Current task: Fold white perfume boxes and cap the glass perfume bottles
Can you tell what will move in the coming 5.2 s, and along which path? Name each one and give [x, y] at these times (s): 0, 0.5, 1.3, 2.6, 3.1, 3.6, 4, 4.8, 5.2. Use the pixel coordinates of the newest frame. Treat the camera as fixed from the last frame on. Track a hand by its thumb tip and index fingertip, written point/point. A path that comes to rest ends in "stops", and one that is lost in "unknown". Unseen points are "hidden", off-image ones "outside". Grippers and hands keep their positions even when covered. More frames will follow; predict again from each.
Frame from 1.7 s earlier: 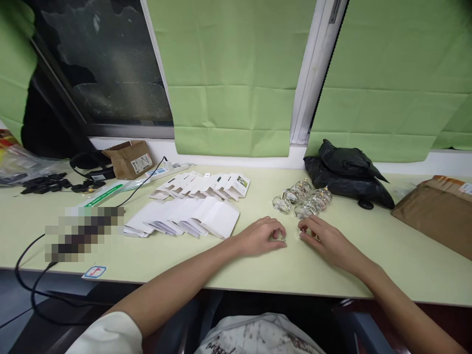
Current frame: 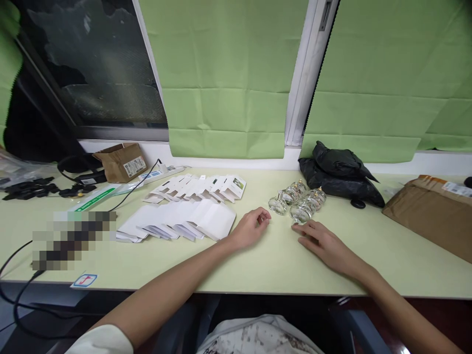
round glass perfume bottle: [277, 206] [277, 206] [277, 206] [265, 216] [263, 216] stops
left hand: [269, 220]/[271, 220] [269, 221]/[271, 221] [270, 222]/[272, 221] [274, 222]/[262, 210] [273, 222]/[257, 206] [274, 222]/[260, 207] [270, 232]/[260, 208] [271, 221]/[266, 219] [272, 222]/[265, 219]
right hand: [303, 239]/[293, 230] [309, 238]/[300, 229] [303, 237]/[292, 227] [310, 219]/[303, 215] [312, 206]/[314, 206] [309, 205]/[312, 207] [314, 206]/[313, 205] [265, 209]/[269, 211] [272, 201]/[272, 203]

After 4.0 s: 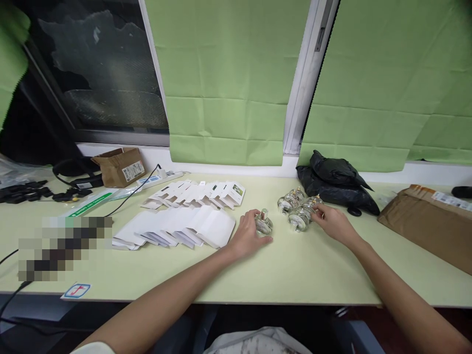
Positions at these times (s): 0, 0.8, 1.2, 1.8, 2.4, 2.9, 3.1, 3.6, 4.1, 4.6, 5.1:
round glass perfume bottle: [263, 224] [261, 225] [263, 225] [261, 221] [259, 221] [259, 223] [261, 222] [260, 221] [260, 222] [258, 223] [255, 215]
left hand: [270, 239]/[260, 215] [272, 229]/[266, 226] [272, 229]/[266, 227] [266, 224]/[262, 218] [264, 223]/[263, 213] [259, 236]/[262, 210] [266, 234]/[261, 213] [265, 221]/[259, 219] [263, 215]/[259, 218] [262, 214]/[259, 216] [259, 210]/[254, 210]
right hand: [313, 214]/[312, 213] [266, 216]/[269, 218] [273, 208]/[273, 210] [274, 227]/[273, 225] [270, 226]/[273, 222] [269, 224]/[263, 213] [270, 223]/[264, 212] [271, 215]/[264, 212] [272, 216]/[267, 218] [285, 201]/[284, 204] [282, 202]/[274, 195]

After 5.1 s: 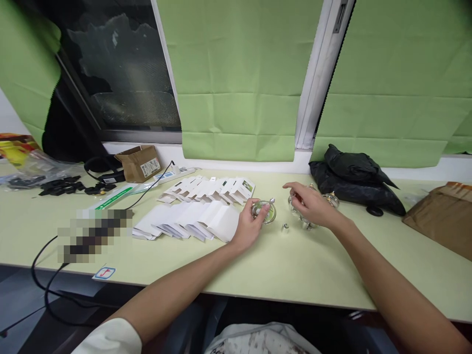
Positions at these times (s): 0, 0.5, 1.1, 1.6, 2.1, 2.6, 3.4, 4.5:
round glass perfume bottle: [265, 211] [260, 208] [261, 207] [269, 212] [288, 208] stops
left hand: [269, 206]/[264, 206] [263, 202]/[258, 202] [263, 202]/[259, 201] [272, 209]/[270, 205] [268, 205]/[265, 200] [269, 208]/[266, 202] [271, 224]/[273, 223] [273, 224]/[275, 226]
right hand: [293, 198]/[285, 191] [278, 218]/[278, 220] [276, 217]/[278, 219] [277, 203]/[275, 204] [289, 197]/[291, 199] [291, 197]/[295, 200] [299, 189]/[299, 193] [313, 186]/[307, 183]

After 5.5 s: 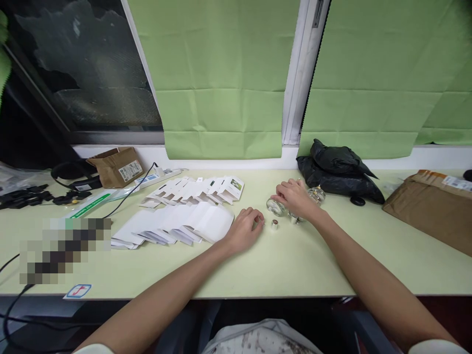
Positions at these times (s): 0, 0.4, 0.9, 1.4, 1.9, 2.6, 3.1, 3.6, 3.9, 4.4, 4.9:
right hand: [274, 194]/[281, 197] [278, 192]/[283, 194] [278, 192]/[283, 193] [273, 224]/[275, 221] [276, 207]/[274, 207] [278, 202]/[275, 206] [275, 214]/[272, 218] unknown

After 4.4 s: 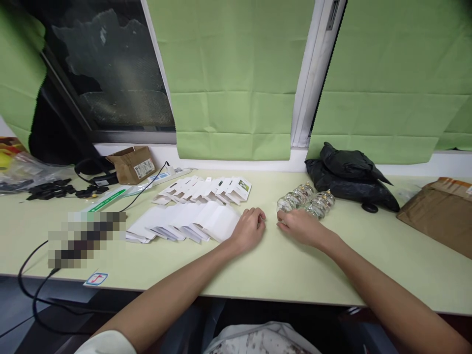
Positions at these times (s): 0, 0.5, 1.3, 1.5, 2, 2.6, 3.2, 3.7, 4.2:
left hand: [261, 222]/[265, 221] [262, 223]/[265, 222] [267, 223]/[269, 223] [269, 226]/[270, 222] [271, 227]/[269, 227] [269, 238]/[267, 231] [268, 235]/[264, 233] [266, 233]/[263, 233] [263, 231]/[261, 231]
right hand: [282, 223]/[285, 225] [290, 237]/[288, 238] [289, 235]/[282, 233] [288, 236]/[281, 233] [287, 237]/[282, 236] stops

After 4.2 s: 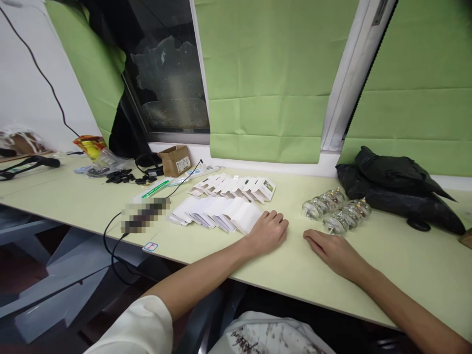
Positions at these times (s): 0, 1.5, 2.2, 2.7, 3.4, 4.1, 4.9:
left hand: [286, 229]/[284, 230] [282, 227]/[281, 227] [283, 226]/[282, 227] [282, 226]/[282, 227] [277, 227]/[284, 225] [291, 230]/[292, 231] [299, 240]/[300, 240]

